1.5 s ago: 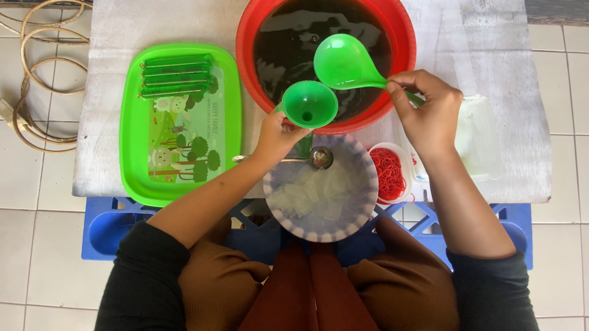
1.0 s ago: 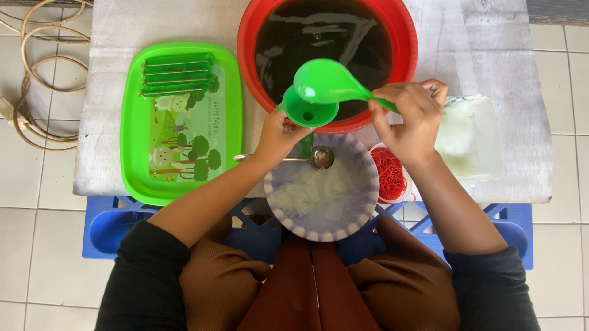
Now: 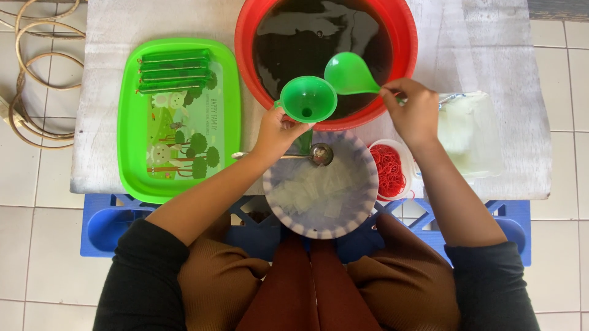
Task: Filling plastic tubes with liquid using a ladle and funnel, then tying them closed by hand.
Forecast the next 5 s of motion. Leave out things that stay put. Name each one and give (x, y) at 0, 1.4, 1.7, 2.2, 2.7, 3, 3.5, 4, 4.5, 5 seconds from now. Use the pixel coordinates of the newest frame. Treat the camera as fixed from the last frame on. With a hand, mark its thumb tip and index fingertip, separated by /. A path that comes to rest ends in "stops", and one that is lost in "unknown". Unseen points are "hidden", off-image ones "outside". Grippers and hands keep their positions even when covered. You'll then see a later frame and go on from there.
green plastic ladle: (356, 78) (363, 68) (349, 113) (325, 178) (338, 184) stops
green plastic funnel: (308, 100) (305, 101) (299, 97) (301, 97) (319, 118) (353, 120) (322, 173) (313, 196) stops
plastic tube of green liquid: (304, 141) (304, 140) (301, 137) (303, 138) (305, 152) (307, 144) (309, 145) (330, 169) (323, 173) (329, 176)
left hand: (313, 122)/(307, 112) (309, 117)/(304, 107) (305, 112)/(293, 98) (306, 121)/(299, 108) (321, 124)/(314, 119) (312, 125)/(316, 117) (318, 128)/(323, 128) (341, 144)/(350, 146) (327, 157)/(327, 151) (344, 165)/(338, 163)
right hand: (384, 92)/(383, 88) (391, 90)/(393, 85) (377, 123)/(376, 117) (342, 170)/(339, 166) (333, 143)/(331, 132) (367, 142)/(362, 133) (338, 179)/(334, 167) (341, 142)/(343, 137) (338, 148)/(339, 143) (334, 151)/(338, 148)

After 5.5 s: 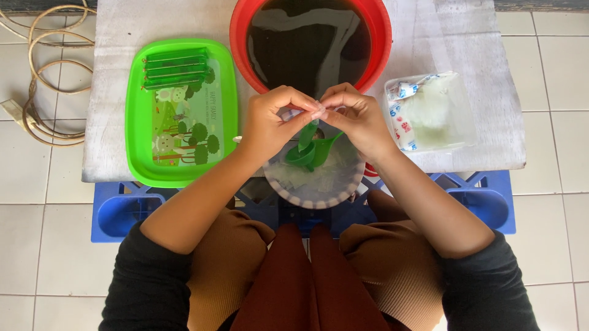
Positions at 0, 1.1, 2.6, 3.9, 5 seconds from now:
plastic tube of green liquid: (307, 133) (308, 131) (304, 95) (307, 114) (312, 117)
left hand: (323, 113)/(317, 112) (319, 114)/(317, 107) (297, 46)/(294, 49) (308, 54)/(308, 56) (311, 66)/(312, 70)
right hand: (313, 113)/(315, 110) (313, 113)/(318, 110) (309, 137)/(304, 130) (302, 114)/(300, 119) (300, 113)/(307, 114)

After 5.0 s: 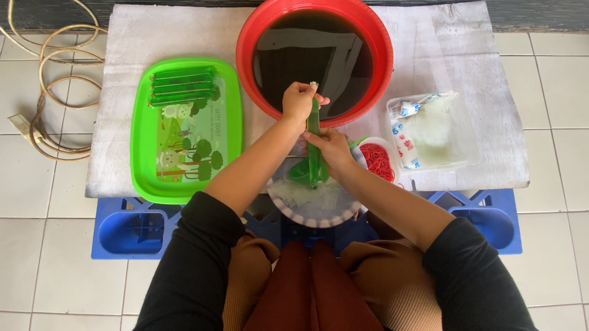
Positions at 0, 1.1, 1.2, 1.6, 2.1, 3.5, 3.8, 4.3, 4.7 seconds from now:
plastic tube of green liquid: (314, 134) (316, 136) (315, 138) (317, 134) (322, 133) (324, 142) (325, 142) (310, 138) (290, 128)
red rubber band: hidden hidden hidden hidden hidden hidden (363, 99) (326, 106) (312, 98)
left hand: (313, 85)/(314, 89) (310, 86)/(312, 88) (312, 84)/(313, 88) (318, 84)/(317, 88) (334, 85)/(332, 92) (347, 95)/(345, 102) (349, 94)/(349, 98) (323, 91)/(323, 94) (306, 84)/(303, 92)
right hand: (301, 131)/(308, 132) (302, 131)/(307, 125) (309, 125)/(308, 121) (304, 134)/(324, 123) (367, 128)/(368, 129) (378, 143)/(378, 143) (359, 106)/(363, 105) (324, 109)/(327, 107) (321, 99)/(328, 101)

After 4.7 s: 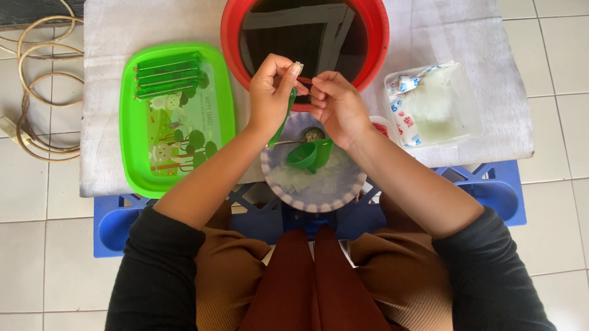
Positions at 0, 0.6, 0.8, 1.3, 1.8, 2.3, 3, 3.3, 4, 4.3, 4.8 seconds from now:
plastic tube of green liquid: (283, 116) (355, 172) (299, 146) (290, 143) (283, 88) (317, 128) (282, 107) (312, 126) (306, 152) (303, 147) (298, 137)
red rubber band: (305, 81) hidden hidden hidden (333, 121) (336, 102) (294, 75) (311, 91) (305, 115) (303, 124) hidden
left hand: (296, 66)/(293, 75) (346, 121)/(337, 122) (326, 93)/(326, 87) (340, 116)/(339, 112) (331, 116)/(331, 111) (328, 102)/(328, 101) (288, 69)/(285, 75) (305, 80)/(303, 89) (307, 121)/(306, 128) (301, 123)/(299, 128) (296, 116)/(292, 122)
right hand: (314, 82)/(322, 84) (295, 149)/(288, 154) (334, 108)/(325, 117) (344, 126)/(338, 130) (349, 128)/(352, 127) (341, 105)/(382, 85) (279, 86)/(305, 17) (312, 96)/(323, 47) (305, 132)/(299, 95) (302, 127)/(300, 95) (293, 126)/(301, 110)

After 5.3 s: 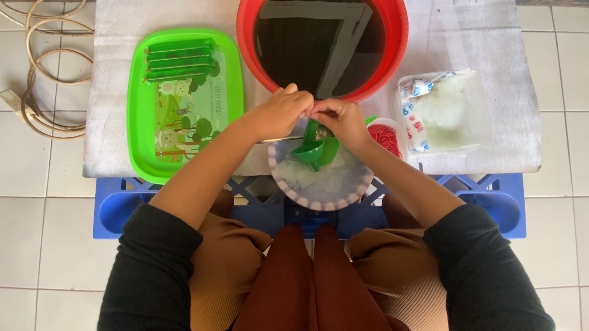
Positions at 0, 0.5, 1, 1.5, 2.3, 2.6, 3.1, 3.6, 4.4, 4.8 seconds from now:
left hand: (304, 112)/(303, 117) (301, 110)/(296, 114) (299, 117)/(292, 120) (303, 100)/(298, 111) (312, 109)/(314, 105) (318, 122)/(315, 111) (315, 123)/(311, 116) (309, 115)/(309, 112) (321, 113)/(317, 113) (320, 120)/(316, 109)
right hand: (307, 115)/(307, 110) (312, 114)/(310, 113) (316, 116)/(312, 116) (318, 114)/(313, 113) (316, 121)/(313, 116) (315, 112)/(318, 108) (320, 110)/(313, 114) (320, 125)/(319, 126) (321, 107)/(316, 95) (318, 105)/(318, 100)

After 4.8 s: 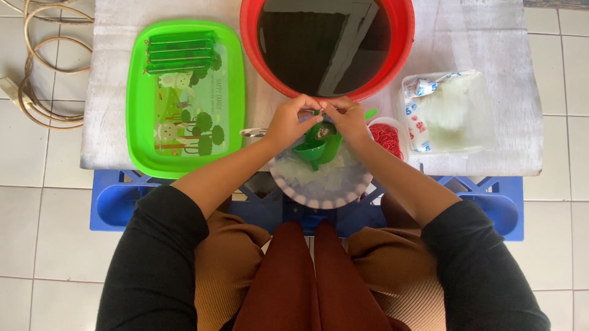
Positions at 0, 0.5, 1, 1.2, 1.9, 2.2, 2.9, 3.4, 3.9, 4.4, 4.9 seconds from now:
left hand: (323, 118)/(320, 107) (318, 114)/(310, 103) (309, 107)/(324, 106) (315, 112)/(324, 113) (300, 117)/(294, 120) (303, 126)/(296, 123) (309, 122)/(303, 122) (308, 115)/(299, 122) (311, 115)/(318, 114) (309, 109)/(317, 101) (312, 109)/(316, 97)
right hand: (321, 103)/(322, 97) (314, 111)/(320, 104) (309, 115)/(316, 111) (310, 120)/(315, 117) (309, 126)/(313, 122) (309, 130)/(311, 126) (315, 123)/(314, 112) (315, 127)/(314, 122) (318, 118)/(319, 114) (316, 121)/(315, 118) (315, 122)/(315, 119)

